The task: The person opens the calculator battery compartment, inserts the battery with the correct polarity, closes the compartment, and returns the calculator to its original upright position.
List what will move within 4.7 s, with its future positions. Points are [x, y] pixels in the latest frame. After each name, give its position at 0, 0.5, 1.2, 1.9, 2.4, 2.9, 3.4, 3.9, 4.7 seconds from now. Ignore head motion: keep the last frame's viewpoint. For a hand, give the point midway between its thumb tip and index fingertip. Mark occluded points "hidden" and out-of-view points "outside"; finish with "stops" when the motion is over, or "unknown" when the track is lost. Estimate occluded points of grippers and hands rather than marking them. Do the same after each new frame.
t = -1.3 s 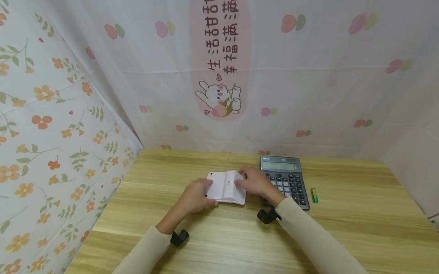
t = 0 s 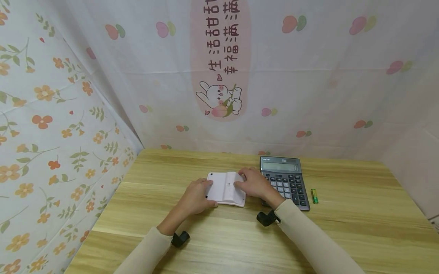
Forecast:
left hand: [217, 194] [217, 194] [225, 191] [229, 192] stops
right hand: [239, 180] [239, 180] [234, 182] [234, 186] [233, 186] [232, 184] [230, 189] [231, 184] [233, 186]

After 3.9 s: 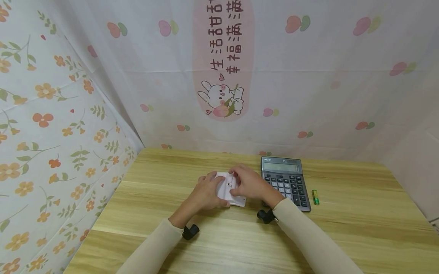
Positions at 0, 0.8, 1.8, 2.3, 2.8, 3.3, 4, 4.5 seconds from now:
white battery cover: [235, 183] [235, 182] [237, 182] [242, 184] [249, 184] [261, 185] [279, 186] [288, 188]
right hand: [232, 184] [234, 186] [237, 185] [241, 187] [248, 187] [262, 187] [279, 188] [288, 189]

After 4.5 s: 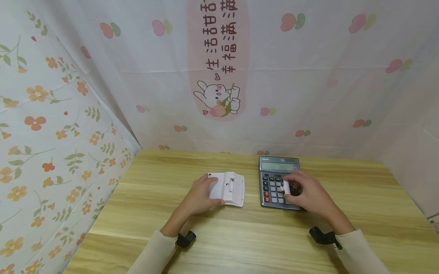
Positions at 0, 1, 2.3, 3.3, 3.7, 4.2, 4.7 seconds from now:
white battery cover: [286, 187] [299, 190] [310, 192] [321, 194] [324, 196] stops
right hand: [286, 188] [299, 192] [308, 194] [321, 196] [325, 197] stops

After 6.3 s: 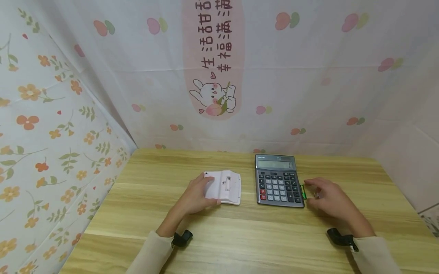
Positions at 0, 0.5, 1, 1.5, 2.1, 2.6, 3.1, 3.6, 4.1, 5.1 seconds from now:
green and gold battery: [303, 192] [303, 192] [303, 192] [304, 193] [306, 192] [304, 190] [301, 190] [298, 191] [294, 189] [274, 184]
right hand: [308, 192] [305, 193] [304, 193] [305, 194] [307, 194] [305, 191] [302, 191] [299, 192] [295, 191] [275, 185]

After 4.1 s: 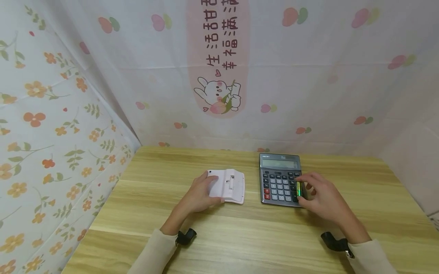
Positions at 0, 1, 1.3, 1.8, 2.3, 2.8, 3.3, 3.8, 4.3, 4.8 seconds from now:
green and gold battery: [299, 190] [279, 183] [270, 181] [257, 180] [249, 179] [240, 180] [233, 181] stops
right hand: [300, 191] [280, 184] [270, 182] [258, 181] [250, 180] [240, 182] [234, 183] [231, 184] [232, 182] [235, 177]

